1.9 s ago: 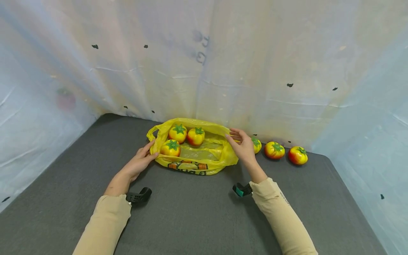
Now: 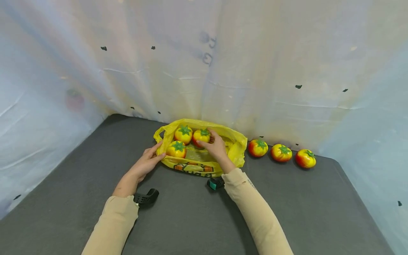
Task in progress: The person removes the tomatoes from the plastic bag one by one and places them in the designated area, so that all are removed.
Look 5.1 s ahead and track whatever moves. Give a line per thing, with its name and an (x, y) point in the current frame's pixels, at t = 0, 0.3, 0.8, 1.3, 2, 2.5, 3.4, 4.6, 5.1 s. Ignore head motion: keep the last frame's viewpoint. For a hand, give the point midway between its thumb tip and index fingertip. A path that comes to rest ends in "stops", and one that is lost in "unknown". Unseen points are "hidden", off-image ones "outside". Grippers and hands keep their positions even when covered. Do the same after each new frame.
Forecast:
yellow-red tomato: (201, 137) (201, 138) (201, 138) (204, 139) (213, 142) (224, 144) (241, 146) (256, 154) (256, 159)
right hand: (199, 134) (199, 135) (199, 135) (202, 137) (211, 141) (222, 142) (240, 144) (256, 152) (256, 157)

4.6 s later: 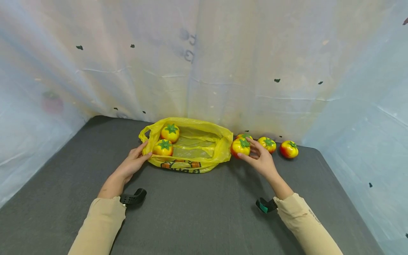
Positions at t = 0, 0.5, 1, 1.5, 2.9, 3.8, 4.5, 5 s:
yellow-red tomato: (240, 148) (241, 153) (241, 157) stops
right hand: (241, 146) (241, 151) (241, 155) (243, 155) (252, 145) (239, 138) (225, 139) (212, 140)

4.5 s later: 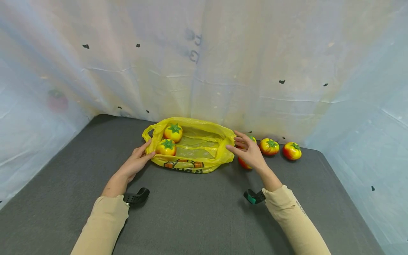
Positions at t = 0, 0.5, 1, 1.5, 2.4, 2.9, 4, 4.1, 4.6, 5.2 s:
yellow-red tomato: (166, 148) (166, 148) (166, 148) (166, 148) (166, 148) (166, 148) (166, 148) (167, 147) (173, 145) (184, 146)
right hand: (229, 139) (215, 141) (203, 141) (191, 142) (176, 145) (169, 147) (166, 146) (167, 146) (173, 143) (183, 143)

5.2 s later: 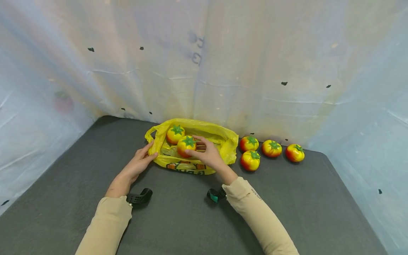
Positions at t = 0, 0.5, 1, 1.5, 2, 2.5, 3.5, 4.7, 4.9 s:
yellow-red tomato: (186, 147) (194, 146) (200, 147) (208, 146) (216, 145) (226, 145) (245, 144) (268, 151) (270, 153)
right hand: (186, 144) (193, 144) (200, 144) (208, 144) (217, 144) (227, 143) (247, 142) (270, 150) (272, 152)

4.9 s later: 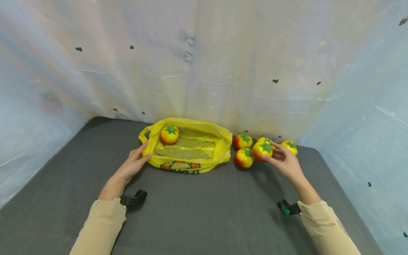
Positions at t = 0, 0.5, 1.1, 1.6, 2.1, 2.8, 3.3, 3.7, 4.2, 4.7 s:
yellow-red tomato: (263, 151) (264, 157) (266, 162) stops
right hand: (266, 149) (268, 155) (268, 160) (270, 160) (274, 157) (274, 147) (265, 143) (253, 142) (239, 142) (225, 142)

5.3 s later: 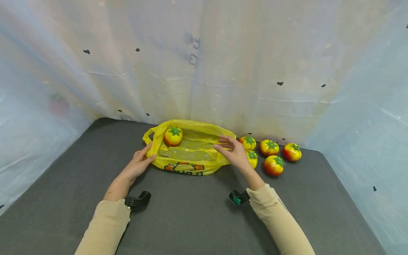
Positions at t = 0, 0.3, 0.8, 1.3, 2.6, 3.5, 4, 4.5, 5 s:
yellow-red tomato: (173, 136) (173, 136) (173, 136) (173, 136) (173, 136) (172, 137) (171, 138) (170, 141) (177, 144)
right hand: (214, 142) (207, 142) (195, 139) (184, 137) (172, 134) (170, 135) (169, 136) (167, 139) (175, 143)

